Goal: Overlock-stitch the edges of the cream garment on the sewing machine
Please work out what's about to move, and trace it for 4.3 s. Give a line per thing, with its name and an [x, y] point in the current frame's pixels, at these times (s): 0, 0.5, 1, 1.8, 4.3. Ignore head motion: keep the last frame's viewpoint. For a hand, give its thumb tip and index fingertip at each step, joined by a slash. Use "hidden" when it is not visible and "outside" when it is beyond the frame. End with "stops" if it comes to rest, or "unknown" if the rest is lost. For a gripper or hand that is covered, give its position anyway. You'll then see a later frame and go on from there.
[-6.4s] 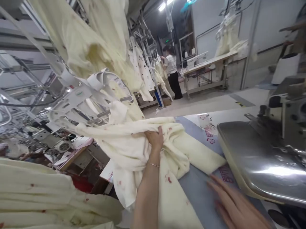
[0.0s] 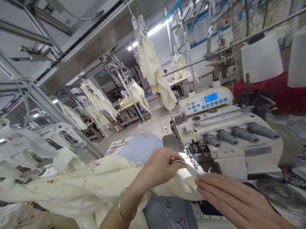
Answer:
cream garment with small red prints: [103, 188] [118, 178] [123, 177] [122, 176] [127, 171]
left hand: [186, 168]/[188, 172] [194, 165]/[193, 167] [195, 170]/[191, 173] [185, 164]/[186, 168] [177, 186]/[179, 185]

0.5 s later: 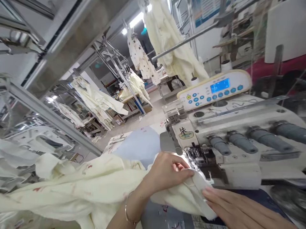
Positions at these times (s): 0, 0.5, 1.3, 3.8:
cream garment with small red prints: [103, 190] [109, 188] [108, 186] [112, 181]
left hand: [194, 172]/[192, 173] [195, 178]/[190, 181] [183, 168]/[184, 174] [173, 195]/[175, 195]

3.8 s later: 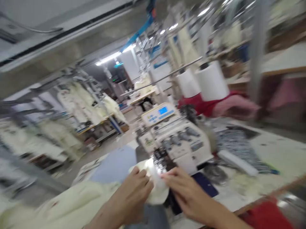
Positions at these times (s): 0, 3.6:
cream garment with small red prints: [88, 202] [58, 225]
left hand: [146, 197]/[147, 196] [146, 200]/[160, 186]
right hand: [169, 190]/[159, 181] [172, 198]/[164, 195]

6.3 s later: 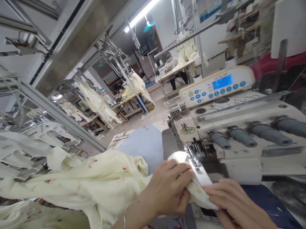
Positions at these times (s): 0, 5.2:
cream garment with small red prints: [105, 183] [85, 182]
left hand: [188, 188]/[194, 177] [141, 201]/[145, 179]
right hand: [217, 201]/[209, 202] [146, 201]/[131, 198]

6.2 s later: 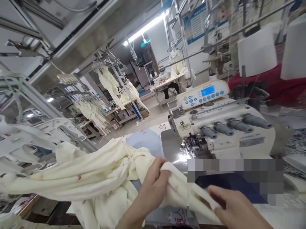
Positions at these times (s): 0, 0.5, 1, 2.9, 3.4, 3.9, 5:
cream garment with small red prints: [112, 178] [112, 168] [123, 164] [119, 165] [121, 160] [120, 164] [112, 162]
left hand: [168, 170]/[170, 170] [177, 144]/[181, 145] [188, 186]/[198, 181] [185, 157]/[185, 163] [181, 158]/[176, 160] [182, 152]/[178, 152] [165, 162]/[171, 165]

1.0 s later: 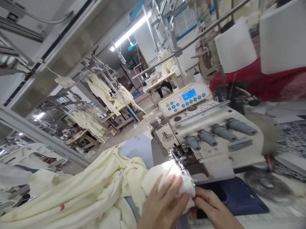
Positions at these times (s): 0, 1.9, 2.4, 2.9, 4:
cream garment with small red prints: [105, 190] [100, 191] [103, 185] [102, 189] [92, 190]
left hand: [178, 205]/[189, 197] [174, 170]/[174, 177] [171, 171]/[164, 175] [172, 163]/[167, 164] [153, 178]/[159, 181]

